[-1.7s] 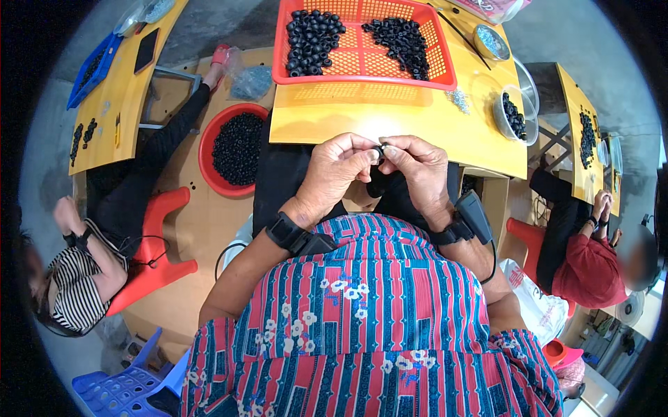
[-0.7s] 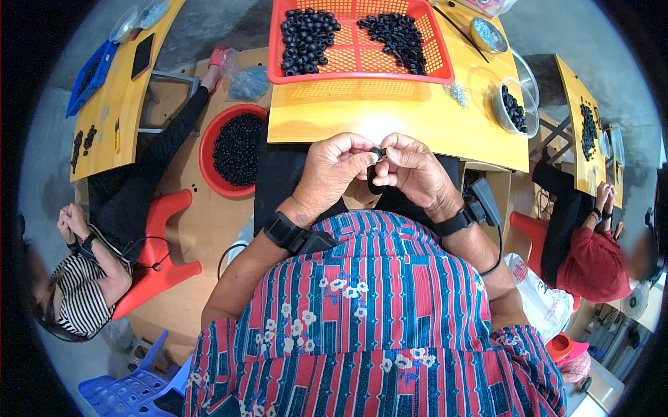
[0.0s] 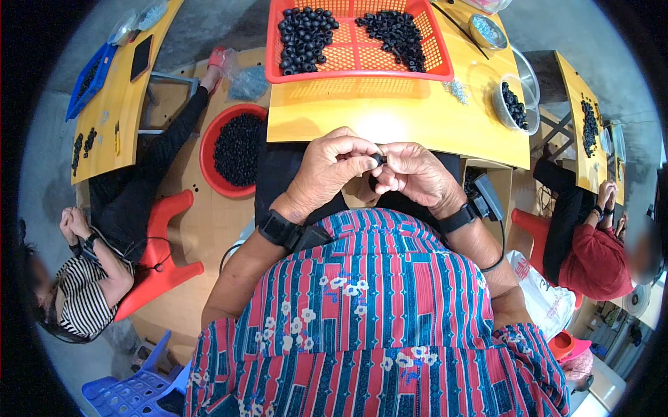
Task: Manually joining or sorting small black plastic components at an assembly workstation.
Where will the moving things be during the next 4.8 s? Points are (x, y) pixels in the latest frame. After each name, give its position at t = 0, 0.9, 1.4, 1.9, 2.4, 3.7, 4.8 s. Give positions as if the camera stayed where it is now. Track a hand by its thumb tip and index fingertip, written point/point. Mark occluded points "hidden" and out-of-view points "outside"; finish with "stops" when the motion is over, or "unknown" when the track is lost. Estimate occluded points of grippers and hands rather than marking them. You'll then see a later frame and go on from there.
left hand: (370, 163)/(374, 155) (374, 168)/(376, 163) (365, 150)/(379, 143) (380, 165)/(381, 142) (374, 158)/(382, 140) (357, 138)/(369, 123) (360, 139)/(369, 121)
right hand: (393, 154)/(373, 159) (389, 160)/(371, 162) (393, 153)/(369, 153) (377, 160)/(365, 160) (372, 156)/(361, 158) (345, 60)/(338, 52) (319, 83)/(309, 68)

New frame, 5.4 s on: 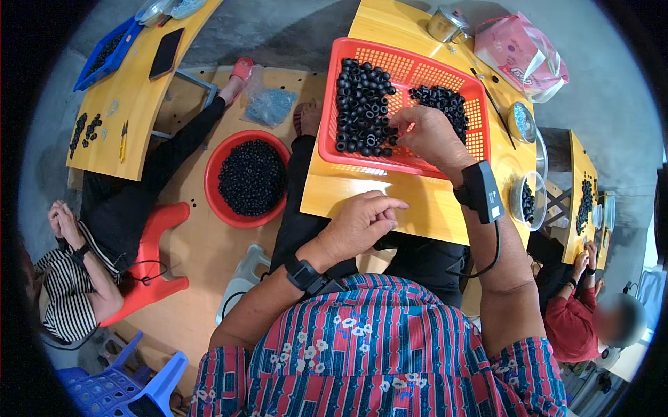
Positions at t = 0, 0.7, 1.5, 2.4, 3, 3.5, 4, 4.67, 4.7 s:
round black plastic cap: hidden (406, 138) (415, 233) (397, 233) (396, 233) (396, 235) (397, 237) (410, 242) (410, 243)
tiny silver metal piece: hidden hidden hidden hidden hidden (483, 183) (490, 188) (414, 240) (413, 240)
left hand: (390, 224)/(404, 208) (389, 220)/(401, 208) (401, 232)/(409, 228) (392, 234)/(396, 230) (391, 234)/(394, 230) unknown
right hand: (403, 138)/(394, 121) (408, 150)/(409, 134) (416, 245)/(417, 231) (486, 201)/(487, 196) (486, 195)/(486, 193) (487, 187)/(487, 184) (491, 191)/(491, 187) (419, 245)/(417, 235) (419, 245)/(417, 236)

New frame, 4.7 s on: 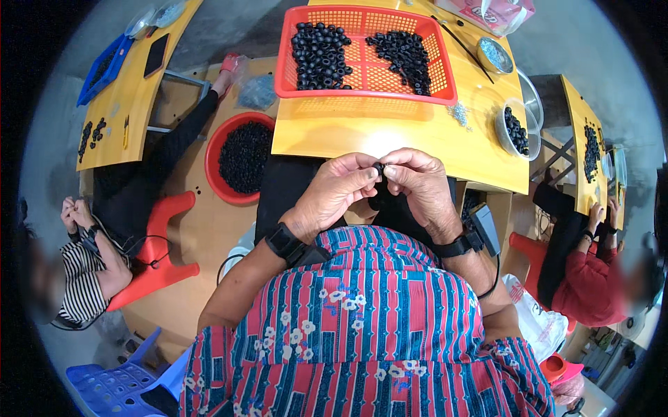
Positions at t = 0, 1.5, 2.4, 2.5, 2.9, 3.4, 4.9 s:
round black plastic cap: (378, 168) (371, 153) (368, 153) (369, 151) (368, 149) (368, 149) (385, 192)
small black plastic insert: hidden (419, 95) (404, 87) (400, 90) (398, 87) (396, 118) (395, 189)
tiny silver metal piece: (380, 165) hidden hidden hidden hidden hidden (386, 191)
left hand: (369, 171)/(377, 165) (367, 158)/(372, 152) (364, 157)/(369, 153) (365, 156)/(369, 152) (365, 154)/(369, 150) (364, 152)/(368, 147) (376, 196)/(386, 188)
right hand: (387, 169)/(384, 160) (425, 90)/(418, 84) (415, 86)/(407, 78) (409, 92)/(401, 84) (404, 91)/(398, 83) (402, 123)/(398, 113) (394, 196)/(393, 179)

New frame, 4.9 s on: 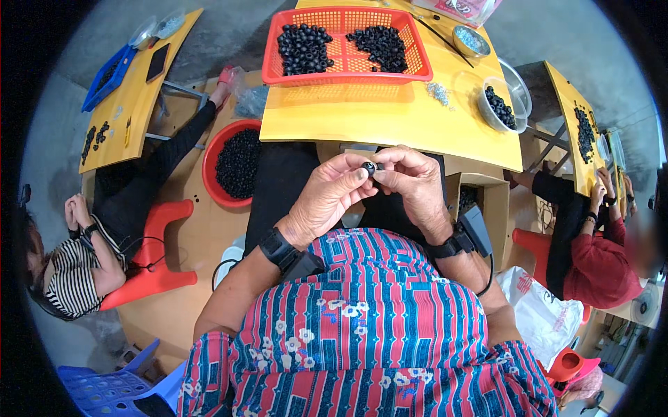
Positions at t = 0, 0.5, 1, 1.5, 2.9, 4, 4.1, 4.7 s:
small black plastic insert: (380, 166) (386, 161) (377, 166) (375, 169) (368, 173) stops
right hand: (379, 173)/(376, 156) (390, 167)/(385, 154) (383, 170)/(376, 161) (382, 172)/(375, 162) (378, 175)/(369, 165) (376, 165)/(366, 179) (376, 164)/(366, 178) (374, 161)/(368, 164)

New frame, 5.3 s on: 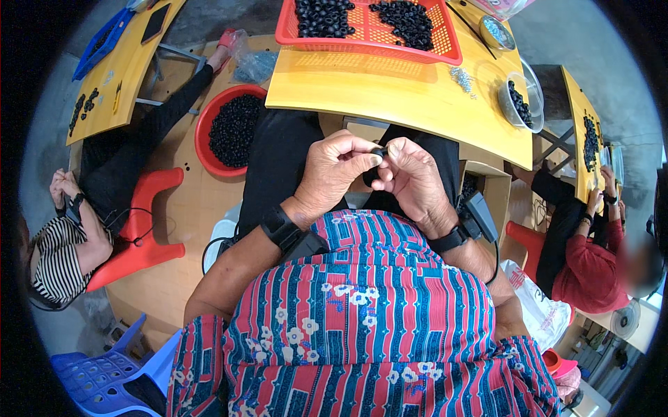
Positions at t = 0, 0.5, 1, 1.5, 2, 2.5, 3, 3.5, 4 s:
right hand: (395, 147)/(387, 150) (396, 148)/(377, 160) (393, 149)/(375, 157) (393, 146)/(372, 156) (395, 148)/(373, 152) (390, 146)/(369, 149) (389, 150)/(372, 152) (397, 146)/(373, 151) (394, 143)/(378, 154)

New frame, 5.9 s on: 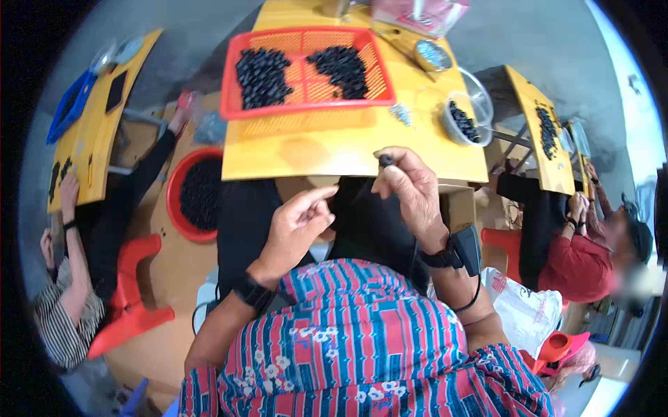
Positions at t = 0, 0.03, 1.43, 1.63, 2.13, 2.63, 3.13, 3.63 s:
round black plastic cap: (385, 161) (399, 152) hidden hidden hidden hidden hidden hidden
round black plastic cap: hidden hidden hidden hidden (337, 128) (324, 189) (326, 195) (331, 203)
left hand: (329, 219)/(333, 189) (329, 219)/(334, 191) (336, 235)/(344, 212) (335, 234)/(343, 211) (324, 216)/(330, 200) (317, 199)/(324, 187) (318, 200)/(329, 191) (323, 203)/(329, 199)
right hand: (385, 170)/(378, 159) (399, 160)/(394, 149) (312, 102)/(312, 90) (305, 101)/(307, 91) (341, 134)/(332, 124) (330, 200)/(325, 183) (336, 203)/(322, 187) (336, 212)/(328, 192)

